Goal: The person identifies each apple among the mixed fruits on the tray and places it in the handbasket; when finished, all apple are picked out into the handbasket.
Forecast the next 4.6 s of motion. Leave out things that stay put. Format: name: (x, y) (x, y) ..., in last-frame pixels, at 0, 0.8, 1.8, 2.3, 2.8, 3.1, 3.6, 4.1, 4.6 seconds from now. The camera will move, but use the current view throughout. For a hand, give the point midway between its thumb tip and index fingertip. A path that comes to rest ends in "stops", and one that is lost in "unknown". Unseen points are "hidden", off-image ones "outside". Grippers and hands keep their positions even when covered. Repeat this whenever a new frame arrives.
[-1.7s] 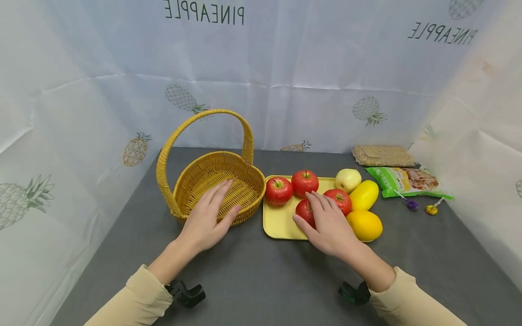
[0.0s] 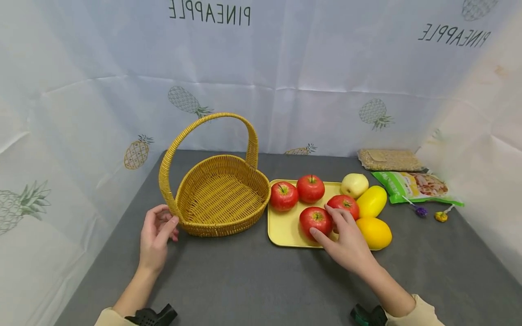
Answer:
red apple: (316, 223) (306, 221) (301, 210) (283, 196) (268, 184) (262, 185) (250, 182) (243, 182) (239, 182)
left hand: (169, 216) (181, 218) (182, 221) (182, 220) (183, 221) stops
right hand: (319, 221) (306, 222) (303, 208) (286, 194) (268, 182) (261, 181) (249, 180) (242, 179) (238, 180)

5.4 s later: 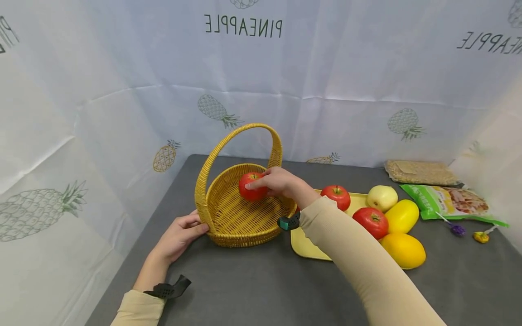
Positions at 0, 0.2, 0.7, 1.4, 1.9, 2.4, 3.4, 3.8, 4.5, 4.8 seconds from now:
right hand: (252, 184) (250, 183) (247, 182) (248, 182) (255, 179) (264, 182) (295, 191) (309, 193) (321, 200) (320, 202)

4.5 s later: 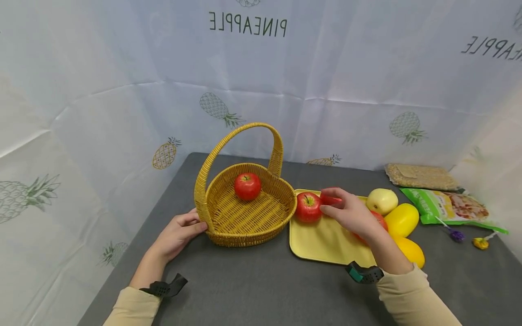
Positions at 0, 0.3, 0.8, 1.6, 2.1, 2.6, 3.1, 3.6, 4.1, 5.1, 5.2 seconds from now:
red apple: (308, 207) (308, 207) (310, 206) (309, 210) (310, 214) (311, 218) (310, 220) (311, 220) (313, 212) (308, 201) (306, 200)
right hand: (322, 201) (320, 203) (315, 204) (312, 205) (310, 212) (310, 215) (309, 218) (312, 217) (315, 209) (307, 198) (306, 197)

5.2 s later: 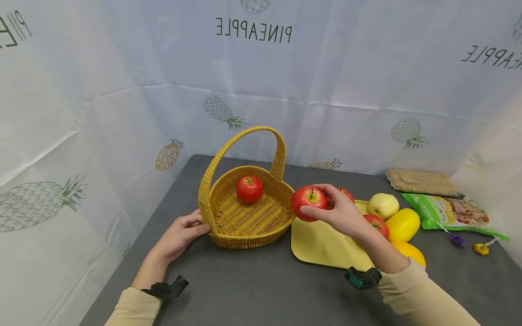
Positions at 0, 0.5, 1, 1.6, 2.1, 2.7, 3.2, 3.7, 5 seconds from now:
red apple: (309, 203) (303, 204) (294, 204) (284, 204) (274, 204) (260, 203) (250, 203) (247, 198) (229, 210)
right hand: (309, 199) (302, 201) (294, 201) (282, 199) (272, 198) (257, 200) (244, 200) (240, 194) (221, 206)

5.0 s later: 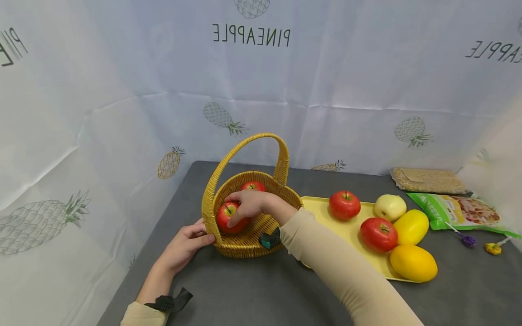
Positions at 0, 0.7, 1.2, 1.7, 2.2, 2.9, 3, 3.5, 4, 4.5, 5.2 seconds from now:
red apple: (378, 235) (378, 235) (378, 235) (378, 235) (378, 235) (378, 235) (378, 235) (378, 235) (378, 235) (376, 238) (366, 237)
right hand: (224, 214) (246, 209) (272, 204) (298, 209) (315, 217) (329, 222) (332, 222) (350, 221) (367, 224) (377, 230) (374, 233)

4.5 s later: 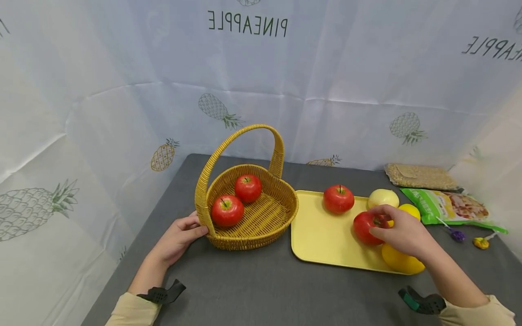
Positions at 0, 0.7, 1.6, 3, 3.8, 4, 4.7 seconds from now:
red apple: (369, 228) (360, 228) (343, 232) (328, 233) (323, 223) (323, 220) (315, 209)
right hand: (370, 224) (367, 227) (345, 233) (326, 231) (322, 220) (323, 216) (318, 205)

